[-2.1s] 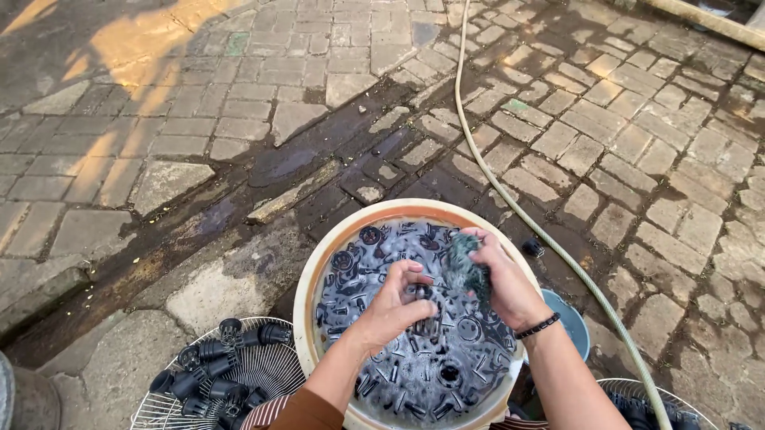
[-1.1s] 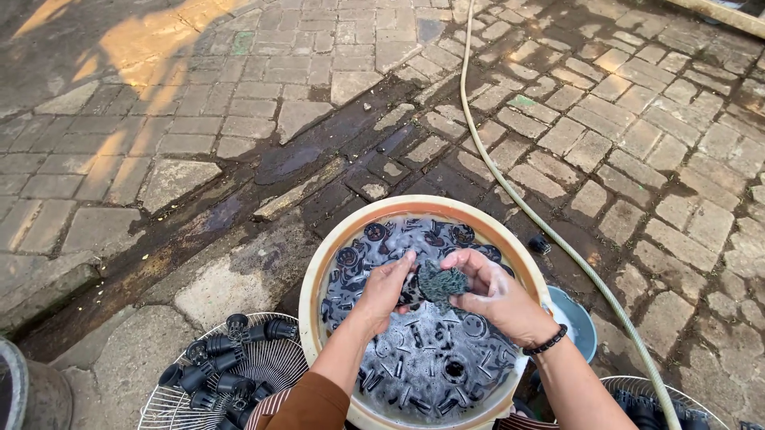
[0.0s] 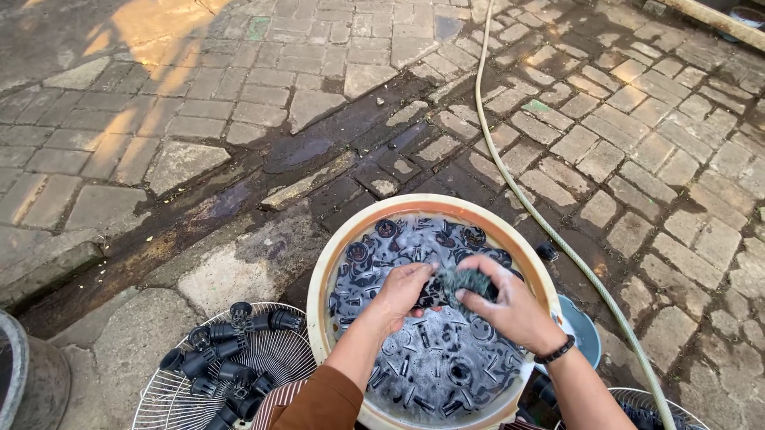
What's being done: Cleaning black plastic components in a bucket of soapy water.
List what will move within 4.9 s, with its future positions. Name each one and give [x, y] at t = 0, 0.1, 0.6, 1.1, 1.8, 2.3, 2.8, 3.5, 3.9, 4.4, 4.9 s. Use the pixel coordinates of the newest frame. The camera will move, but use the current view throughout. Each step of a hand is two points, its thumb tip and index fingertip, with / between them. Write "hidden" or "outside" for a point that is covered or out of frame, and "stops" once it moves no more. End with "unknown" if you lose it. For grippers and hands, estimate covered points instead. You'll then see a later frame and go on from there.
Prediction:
green scouring pad: [464, 284] [468, 295] [460, 288] [463, 298] [459, 291] [463, 302] [463, 312] [492, 263] [447, 265] [459, 263] [463, 279]
black plastic socket: [429, 290] [436, 294] [428, 287] [438, 295] [439, 290] [443, 293] [437, 289] [453, 332] stops
black plastic socket: hidden hidden hidden hidden hidden hidden hidden hidden hidden [249, 364] [327, 294]
left hand: [433, 265]/[443, 277] [437, 271]/[445, 282] [428, 266]/[436, 277] [437, 273]/[438, 288] [432, 265]/[432, 282] [438, 261]/[439, 277] [430, 255]/[438, 273] [426, 274]/[438, 270] [268, 345]/[268, 336] [257, 396]/[263, 354] [316, 307]/[329, 275]
right hand: [458, 299]/[459, 277] [462, 308]/[461, 281] [455, 319]/[449, 261] [451, 312]/[453, 289] [455, 310]/[452, 295] [455, 309]/[457, 301] [457, 297]/[451, 292] [516, 247]/[498, 234] [465, 247]/[445, 244] [478, 247]/[453, 240] [482, 254]/[464, 252]

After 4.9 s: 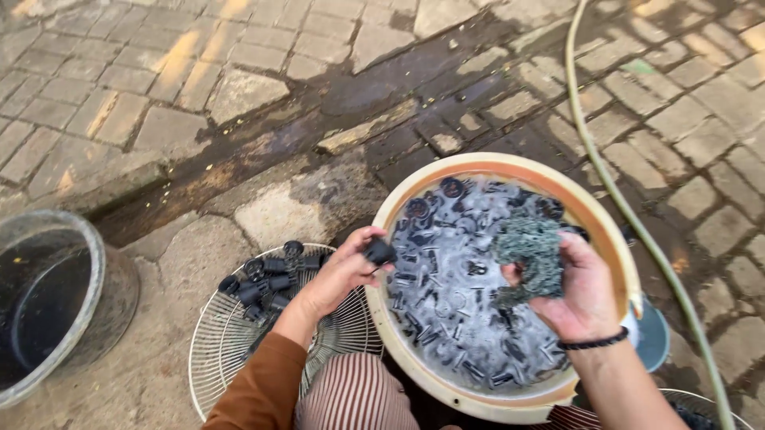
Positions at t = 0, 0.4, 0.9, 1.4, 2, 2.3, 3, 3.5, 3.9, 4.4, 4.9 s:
green scouring pad: [531, 257] [517, 238] [515, 257] [526, 267] [536, 253] [545, 266] [542, 265] [574, 248] [558, 262] [533, 263] [512, 271]
black plastic socket: [379, 252] [478, 240] [490, 252] [497, 254] [508, 249] [543, 246] [538, 251] [517, 275] [510, 258] [506, 265] [490, 267]
left hand: [368, 264]/[382, 233] [487, 240]/[491, 231] [488, 247]/[494, 250] [503, 253]/[507, 245] [509, 250]/[512, 244] [532, 259]/[530, 249] [530, 268]/[542, 256] [523, 283]/[520, 273] [511, 252]/[520, 236] [511, 243]/[516, 252] [490, 232]/[490, 246]
right hand: [558, 233]/[537, 229] [548, 237]/[539, 230] [510, 247]/[512, 240] [507, 263]/[519, 255] [523, 246]/[531, 239] [555, 226]/[532, 228] [556, 234]/[536, 237] [589, 245]/[567, 221] [535, 275]/[544, 246] [524, 276]/[536, 249] [503, 284]/[510, 258]

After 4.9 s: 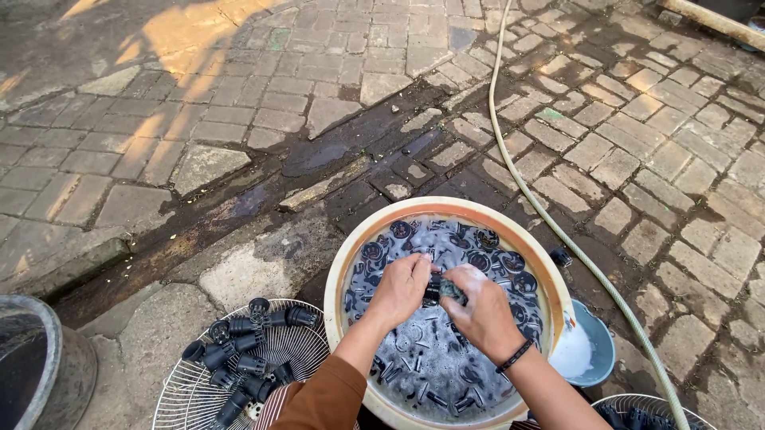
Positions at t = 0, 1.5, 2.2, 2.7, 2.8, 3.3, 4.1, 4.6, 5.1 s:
green scouring pad: [451, 289] [469, 271] [456, 318] [460, 308] [465, 311] [472, 291] [464, 269] [454, 288] [449, 272]
black plastic socket: [432, 288] [427, 274] [433, 280] [433, 279] [434, 282] [432, 281] [440, 267] stops
left hand: [426, 256]/[431, 269] [420, 249]/[434, 262] [433, 254]/[448, 270] [433, 254]/[448, 271] [434, 257]/[448, 274] [432, 257]/[452, 261] [433, 262]/[438, 258] [423, 268]/[422, 268] [422, 268]/[425, 267]
right hand: [445, 301]/[447, 277] [473, 275]/[470, 260] [451, 294]/[436, 283] [439, 304]/[441, 292] [450, 298]/[447, 289] [478, 267]/[469, 267] [451, 252]/[457, 255] [456, 247]/[445, 256] [451, 240]/[440, 240]

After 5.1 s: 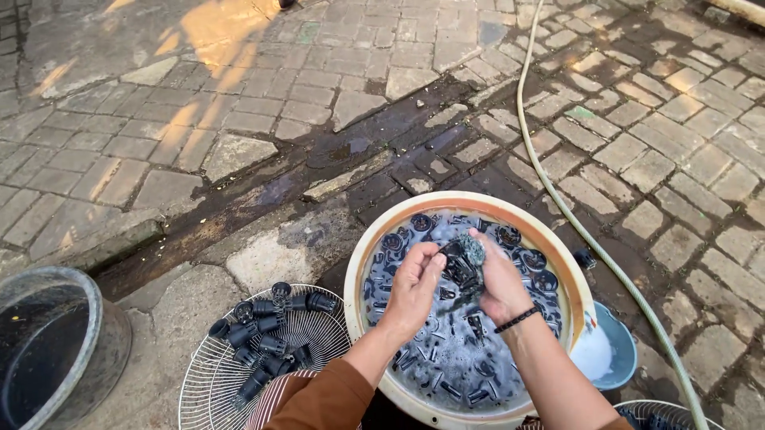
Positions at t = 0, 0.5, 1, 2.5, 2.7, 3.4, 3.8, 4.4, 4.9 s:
green scouring pad: [470, 265] [464, 287] [470, 244] [508, 274] [493, 276] [490, 257] [502, 280] [515, 296] [480, 276]
black plastic socket: [458, 263] [436, 226] [446, 244] hidden hidden hidden hidden hidden hidden
black plastic socket: [302, 356] [302, 356] [302, 356] hidden [324, 290] [478, 265] [494, 276] [512, 281] [475, 273]
left hand: [442, 260]/[446, 259] [423, 226]/[423, 228] [449, 247]/[438, 248] [311, 346]/[305, 339] [339, 293]/[328, 291] [480, 276]/[475, 276] [489, 296]/[487, 289] [497, 291]/[502, 278] [477, 284]/[476, 279]
right hand: [473, 233]/[463, 233] [469, 256]/[453, 265] [462, 235]/[474, 244] [513, 247]/[511, 250] [504, 245]/[494, 254] [481, 244]/[482, 250] [500, 236]/[501, 261] [503, 249]/[488, 260] [471, 260]/[485, 261]

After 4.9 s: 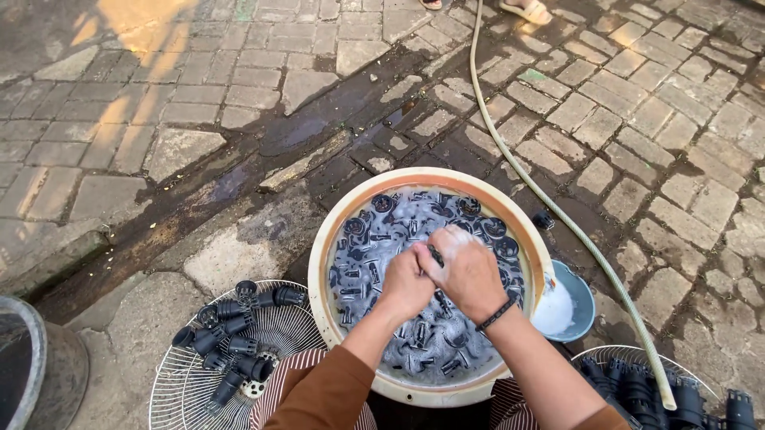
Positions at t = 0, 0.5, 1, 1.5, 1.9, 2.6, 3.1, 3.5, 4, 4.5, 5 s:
green scouring pad: [438, 256] [456, 272] [495, 232] [441, 234] [434, 240] [439, 274] [434, 253] [431, 256] [445, 267] [508, 208] [435, 226]
black plastic socket: [430, 254] [451, 230] [427, 250] [410, 232] [407, 243] [411, 246] [412, 250] [406, 248] [416, 246] [423, 247] [419, 229]
left hand: [436, 265]/[435, 259] [440, 247]/[443, 237] [432, 249]/[427, 244] [418, 225]/[414, 212] [407, 222]/[418, 230] [408, 221]/[406, 229] [402, 223]/[413, 240] [393, 219]/[408, 236] [402, 219]/[420, 232] [422, 227]/[443, 228] [419, 231]/[425, 224]
right hand: [426, 242]/[441, 241] [456, 237]/[443, 242] [513, 191]/[493, 207] [443, 254]/[436, 228] [434, 253]/[441, 225] [424, 263]/[421, 254] [426, 255]/[427, 240] [420, 267]/[417, 235] [442, 239]/[435, 241] [530, 192]/[499, 183] [430, 233]/[440, 224]

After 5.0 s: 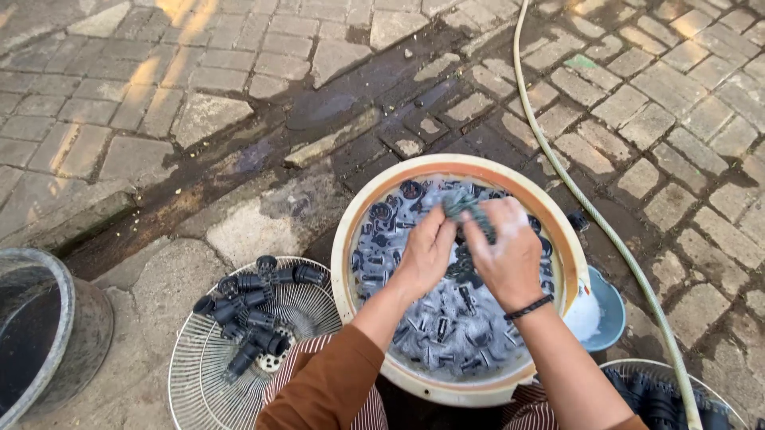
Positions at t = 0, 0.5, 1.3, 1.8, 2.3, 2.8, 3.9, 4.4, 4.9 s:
green scouring pad: [469, 217] [453, 253] [604, 300] [565, 312] [585, 309] [627, 289] [609, 232] [573, 254] [541, 239]
black plastic socket: [451, 220] [429, 194] [431, 246] [432, 271] stops
left hand: [450, 221]/[457, 214] [417, 187]/[425, 183] [447, 274]/[443, 257] [443, 263]/[439, 245] [454, 263]/[448, 245] [457, 266]/[452, 246] [303, 285]/[299, 277] [309, 281]/[314, 258] [326, 258]/[320, 256]
right hand: [463, 225]/[475, 216] [467, 228]/[451, 236] [617, 293]/[615, 287] [555, 327]/[577, 299] [599, 298]/[586, 294] [657, 262]/[625, 275] [622, 217]/[597, 221] [593, 229]/[549, 232] [556, 208]/[527, 218]

